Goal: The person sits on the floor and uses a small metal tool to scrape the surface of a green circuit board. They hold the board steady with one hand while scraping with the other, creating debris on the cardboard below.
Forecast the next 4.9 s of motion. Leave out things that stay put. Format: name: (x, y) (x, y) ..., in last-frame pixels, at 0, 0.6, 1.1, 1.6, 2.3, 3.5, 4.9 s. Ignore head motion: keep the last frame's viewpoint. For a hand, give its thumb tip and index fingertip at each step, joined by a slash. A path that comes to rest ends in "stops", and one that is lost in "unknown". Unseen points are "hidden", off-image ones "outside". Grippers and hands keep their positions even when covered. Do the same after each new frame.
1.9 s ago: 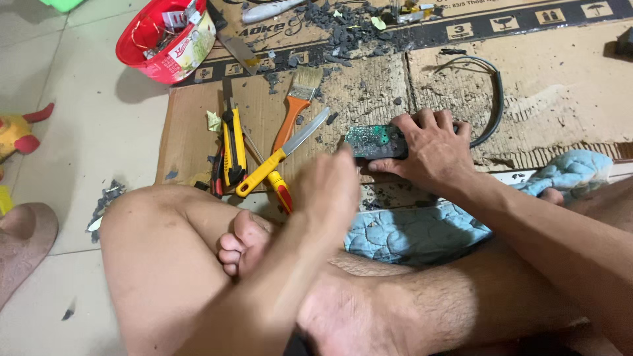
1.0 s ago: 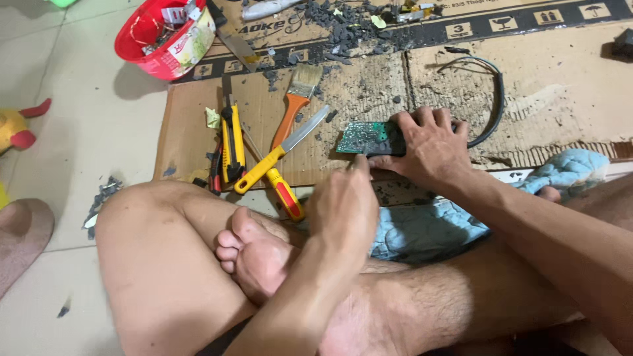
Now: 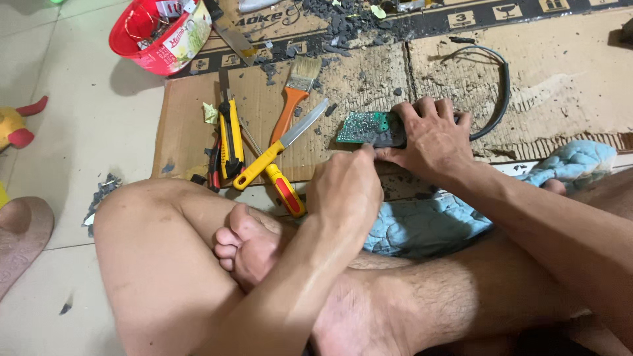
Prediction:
green circuit board in dark casing with cable: (373, 129) (373, 129) (374, 129) (372, 120) (399, 116) (393, 109) (397, 109)
left hand: (361, 177)/(370, 160) (367, 173)/(371, 166) (370, 176)/(368, 153) (373, 154)/(370, 135) (412, 159)/(401, 162) (392, 157)/(385, 144) (391, 153)/(388, 135)
right hand: (373, 154)/(399, 114) (384, 155)/(398, 114) (383, 156)/(399, 115) (383, 155)/(400, 110) (386, 152)/(424, 129) (406, 165)/(419, 145) (403, 162)/(425, 134)

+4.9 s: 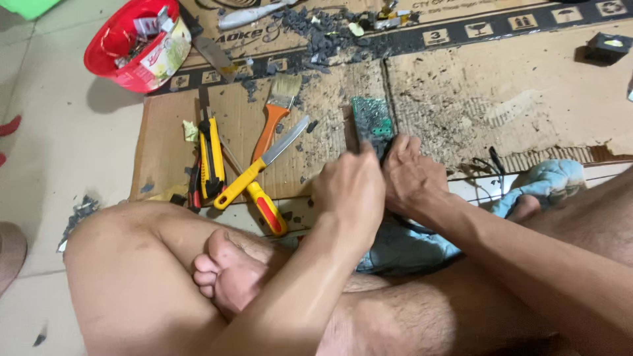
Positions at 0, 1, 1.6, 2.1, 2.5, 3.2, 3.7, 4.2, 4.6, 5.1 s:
green circuit board in dark casing with cable: (374, 125) (371, 122) (370, 128) (362, 136) (350, 144) (349, 142) (348, 140) (348, 134) (349, 139) (349, 141)
left hand: (366, 172)/(364, 153) (375, 169)/(363, 159) (362, 168)/(355, 154) (348, 176)/(355, 163) (348, 179)/(348, 178) (353, 191)/(355, 180) (349, 170)/(352, 163) (360, 152)/(358, 144) (360, 187)/(360, 177) (358, 181)/(352, 174)
right hand: (382, 177)/(402, 148) (383, 175)/(398, 153) (382, 180)/(401, 152) (369, 184)/(393, 148) (357, 166)/(378, 130) (362, 171)/(379, 133) (360, 168)/(380, 129) (370, 170)/(382, 132) (361, 170)/(379, 128) (363, 169)/(383, 131)

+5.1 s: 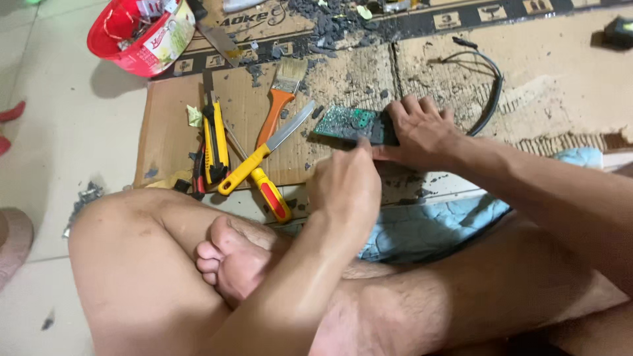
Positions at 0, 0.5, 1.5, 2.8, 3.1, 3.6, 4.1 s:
small amber-handled screwdriver: (360, 137) (349, 147) hidden (346, 142) (347, 138) hidden hidden
left hand: (366, 163)/(360, 157) (349, 168)/(354, 158) (366, 162)/(356, 153) (336, 157)/(340, 154) (339, 154)/(345, 150) (355, 145)/(350, 149) (353, 165)/(349, 167)

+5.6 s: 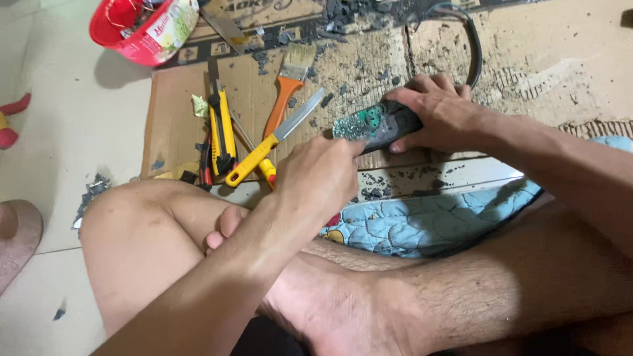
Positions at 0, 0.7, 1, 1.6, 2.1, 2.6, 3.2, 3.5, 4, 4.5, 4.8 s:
small amber-handled screwdriver: hidden hidden (373, 125) (373, 129) (373, 132) (378, 132) hidden hidden hidden (317, 141) (330, 157)
yellow-handled knife: (276, 137) (276, 137) (276, 137) (276, 137) (276, 137) (276, 137) (276, 137) (276, 137) (276, 137) (276, 137) (305, 112)
left hand: (340, 166)/(357, 153) (340, 153)/(360, 137) (342, 155)/(362, 136) (351, 173)/(365, 146) (353, 174)/(364, 146) (357, 176)/(371, 149) (369, 164)/(374, 145) (366, 149)/(368, 128) (367, 135)/(368, 139) (315, 152)/(317, 157) (291, 122)/(284, 112)
right hand: (392, 152)/(388, 100) (389, 152)/(389, 100) (388, 153)/(387, 100) (390, 154)/(390, 102) (391, 155)/(390, 101) (388, 152)/(388, 100) (389, 152)/(389, 98) (386, 153)/(388, 99) (388, 152)/(390, 97) (400, 148)/(406, 98) (406, 157)/(410, 85)

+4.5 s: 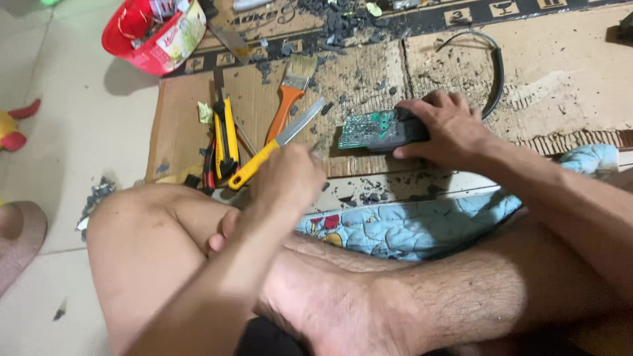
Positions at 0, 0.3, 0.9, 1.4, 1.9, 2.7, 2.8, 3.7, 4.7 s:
small amber-handled screwdriver: (316, 147) (328, 162) (352, 192) stops
yellow-handled knife: (278, 142) (306, 121) (304, 139) (303, 151) (308, 151) (318, 160) (309, 158) (281, 169) (290, 125)
left hand: (315, 160)/(317, 164) (293, 131)/(286, 122) (336, 134)/(335, 129) (348, 141)/(338, 145) (350, 139)/(342, 144) (354, 149)/(348, 154) (350, 138)/(343, 144) (326, 159)/(320, 162) (344, 136)/(339, 137)
right hand: (397, 157)/(403, 109) (402, 165)/(406, 98) (410, 158)/(416, 114) (407, 156)/(414, 112) stops

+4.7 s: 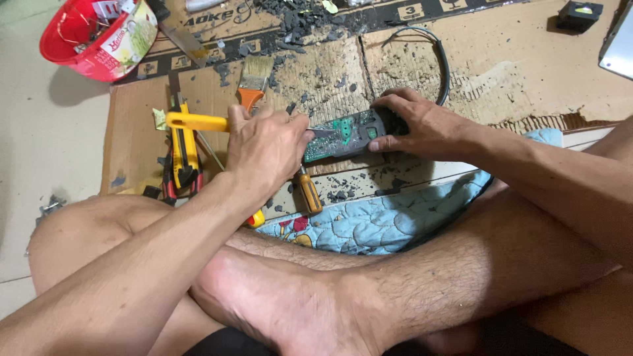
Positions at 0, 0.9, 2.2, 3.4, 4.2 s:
green circuit board in dark casing with cable: (348, 133) (346, 115) (340, 131) (350, 134) (351, 133)
small amber-handled screwdriver: (308, 188) (308, 188) (300, 152) (312, 161) hidden
yellow-handled knife: (247, 126) (265, 160) (246, 143) stops
left hand: (305, 135)/(301, 135) (311, 127)/(302, 137) (304, 163)/(302, 156) (308, 175)/(319, 170) (312, 173)/(328, 169)
right hand: (367, 151)/(373, 106) (342, 143)/(395, 125) (360, 163)/(370, 118) (366, 159)/(362, 103) (368, 161)/(365, 104)

